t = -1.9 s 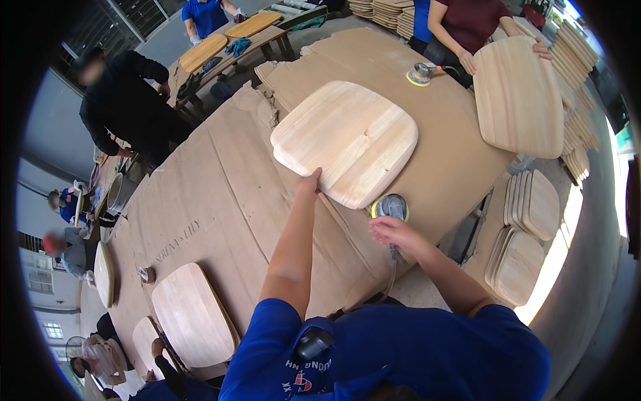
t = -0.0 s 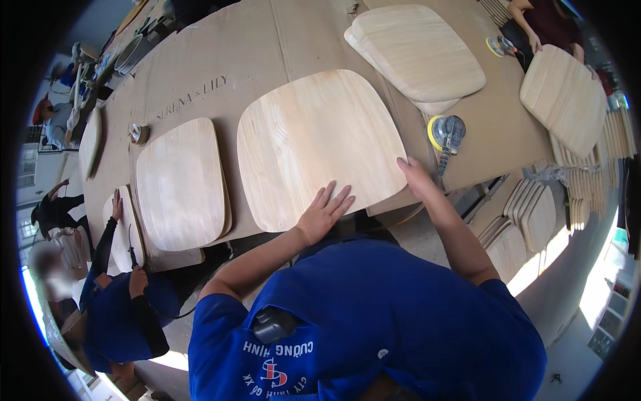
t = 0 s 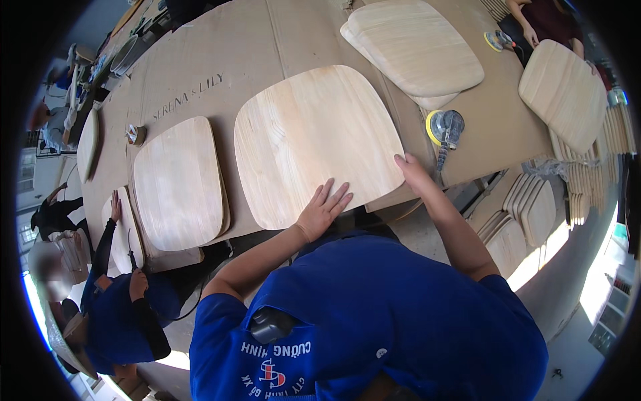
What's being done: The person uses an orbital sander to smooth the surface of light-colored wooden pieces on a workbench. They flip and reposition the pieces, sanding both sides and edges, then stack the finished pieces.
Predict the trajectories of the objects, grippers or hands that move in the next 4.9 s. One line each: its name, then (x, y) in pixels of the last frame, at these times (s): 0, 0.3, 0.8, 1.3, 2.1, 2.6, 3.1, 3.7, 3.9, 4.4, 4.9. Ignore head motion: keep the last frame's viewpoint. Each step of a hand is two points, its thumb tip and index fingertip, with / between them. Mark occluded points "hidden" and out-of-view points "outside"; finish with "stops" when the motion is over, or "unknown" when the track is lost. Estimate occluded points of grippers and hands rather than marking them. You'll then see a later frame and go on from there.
left hand: (336, 212)/(353, 194) (374, 197)/(385, 177) (374, 145)/(383, 123) (366, 114)/(370, 91) (273, 142)/(257, 127) (290, 196)/(266, 185) (287, 197)/(266, 184) (268, 132)/(256, 121) (269, 142)/(260, 129) (163, 123)/(160, 124) (170, 127)/(170, 129)
right hand: (394, 157)/(393, 159) (405, 161)/(408, 158) (389, 179)/(396, 167) (388, 182)/(397, 170) (355, 137)/(366, 105) (293, 102)/(302, 78) (275, 178)/(259, 160) (349, 163)/(340, 134) (357, 146)/(356, 116) (372, 136)/(373, 111) (377, 137)/(377, 112)

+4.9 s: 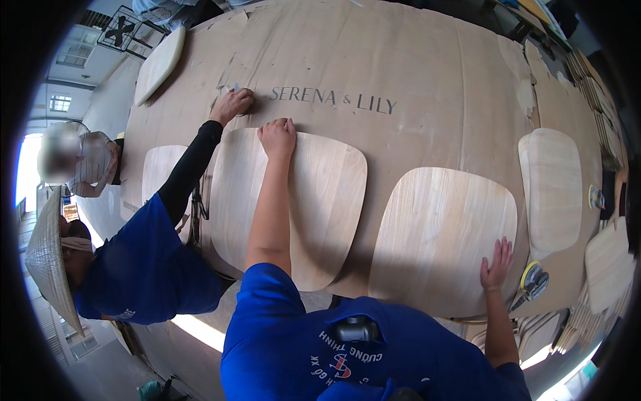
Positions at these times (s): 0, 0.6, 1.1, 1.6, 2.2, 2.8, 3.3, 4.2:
small white glue bottle: hidden (233, 95) (224, 98) (387, 209) (394, 224) (393, 218) (395, 212) (396, 213)
left hand: (289, 121)/(286, 122) (243, 96)/(238, 96) (231, 97)/(225, 96) (388, 214)/(386, 205) (395, 229)/(391, 220) (396, 223)/(390, 214) stops

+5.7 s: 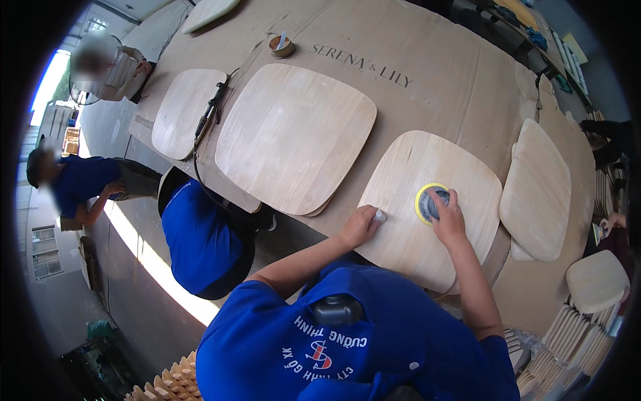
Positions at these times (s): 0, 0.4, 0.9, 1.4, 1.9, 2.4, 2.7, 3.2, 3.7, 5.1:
light wooden seat panel: (431, 211) (431, 211) (431, 211) (431, 211) (431, 211) (431, 211) (431, 211) (431, 211) (431, 211) (322, 154)
orbital sander with yellow pad: (434, 204) (419, 139) (408, 152) (417, 132) (421, 129) (380, 204) (407, 164) (393, 196) (499, 254) (509, 279)
small white glue bottle: (380, 216) (374, 218) (375, 219) (377, 219) (375, 216) (291, 84) (272, 56) (281, 42) (300, 32) hidden
left hand: (377, 223)/(377, 215) (381, 227)/(379, 217) (380, 229)/(378, 219) (379, 227)/(377, 219) (378, 224)/(375, 219) (300, 89)/(297, 88) (278, 61)/(277, 63) (275, 49)/(270, 48) (331, 159)/(327, 170) (242, 169)/(246, 174)
right hand: (434, 220)/(430, 191) (421, 145)/(421, 119) (410, 161)/(406, 136) (417, 140)/(417, 115) (420, 136)/(420, 112) (392, 218)/(371, 205) (413, 184)/(409, 157) (397, 224)/(384, 199) (491, 270)/(515, 256) (390, 183)/(391, 185)

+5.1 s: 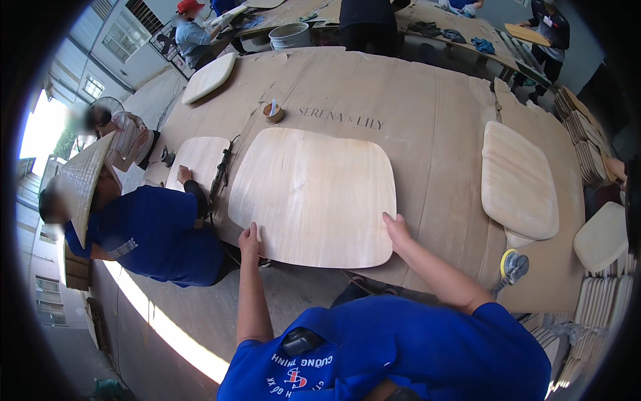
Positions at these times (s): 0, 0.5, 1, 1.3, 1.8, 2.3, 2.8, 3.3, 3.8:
light wooden seat panel: (320, 200) (286, 179) stops
light wooden seat panel with pinkish streak: (520, 180) (520, 180) (513, 185) (508, 184) (462, 195) (469, 147) (432, 223) (429, 223) (426, 223)
orbital sander with yellow pad: (514, 266) (514, 266) (511, 264) (509, 263) (526, 271) (528, 268) (531, 271) (510, 272) (475, 209)
left hand: (252, 222)/(256, 228) (295, 159)/(295, 157) (484, 180)/(467, 176) (480, 188)/(464, 186) (422, 208)/(415, 205) (458, 141)/(454, 124) (416, 269)/(428, 252) (417, 276)/(425, 255) (386, 241)/(380, 219)
right hand: (383, 213)/(384, 216) (368, 233)/(359, 220) (509, 264)/(525, 250) (505, 269)/(518, 254) (526, 272)/(539, 261) (530, 270)/(543, 262) (532, 268)/(545, 260) (509, 287)/(518, 262) (475, 217)/(471, 196)

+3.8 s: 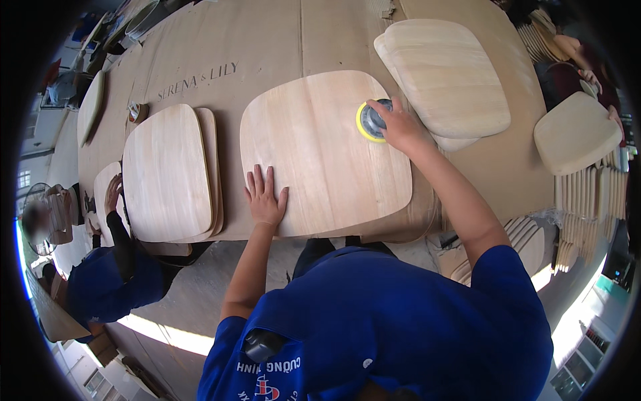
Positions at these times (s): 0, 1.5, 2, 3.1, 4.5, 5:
orbital sander with yellow pad: (377, 119) (252, 156) (278, 223) (282, 224) (306, 220) (389, 188)
left hand: (285, 189)/(268, 168) (234, 200)/(228, 185) (222, 197)/(222, 185) (229, 201)/(229, 191) (269, 199)/(263, 176) (314, 180)/(311, 153)
right hand: (384, 128)/(370, 103) (266, 148)/(243, 148) (292, 229)/(268, 231) (302, 224)/(274, 220) (317, 227)/(295, 218) (397, 203)/(388, 175)

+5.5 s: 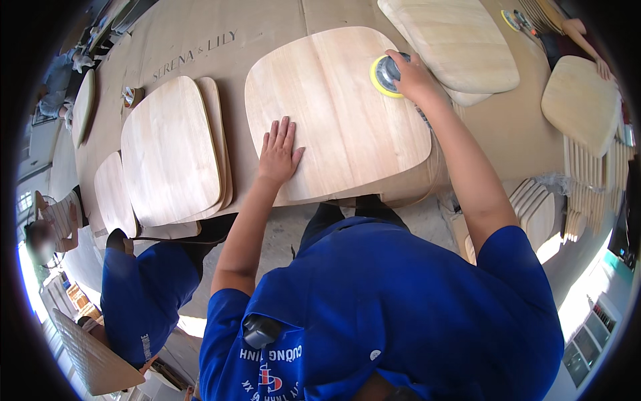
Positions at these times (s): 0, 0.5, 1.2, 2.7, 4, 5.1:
light wooden seat panel with pinkish streak: (337, 112) (337, 112) (337, 112) (316, 95) (159, 150) (159, 150)
light wooden seat panel: (456, 40) (456, 40) (456, 40) (456, 40) (456, 40) (336, 75)
orbital sander with yellow pad: (392, 74) (304, 144) (300, 144) (497, 122) (497, 122) (489, 120)
left hand: (302, 149)/(292, 122) (306, 189)/(278, 166) (310, 186)/(281, 165) (262, 149)/(252, 148) (361, 68)/(354, 64) (266, 89)/(264, 95)
right hand: (400, 81)/(389, 55) (324, 141)/(298, 132) (323, 141)/(295, 133) (408, 98)/(399, 102) (392, 142)/(388, 137) (488, 123)/(499, 103)

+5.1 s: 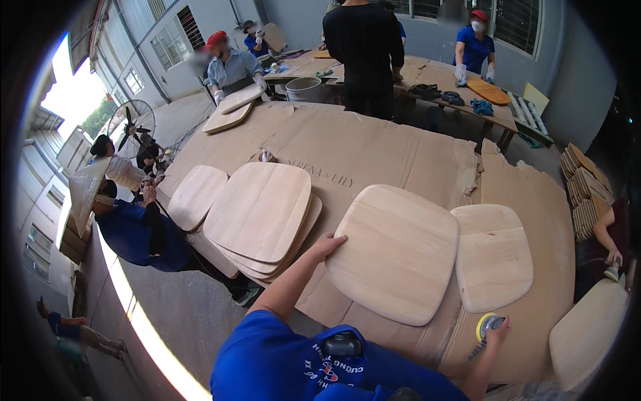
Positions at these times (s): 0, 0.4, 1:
light wooden seat panel: (393, 254) (374, 194) (369, 260)
left hand: (348, 235)/(344, 238) (377, 171)/(374, 154) (366, 315)/(384, 302)
right hand: (490, 331)/(508, 316) (489, 338)/(506, 325) (488, 340)/(506, 329)

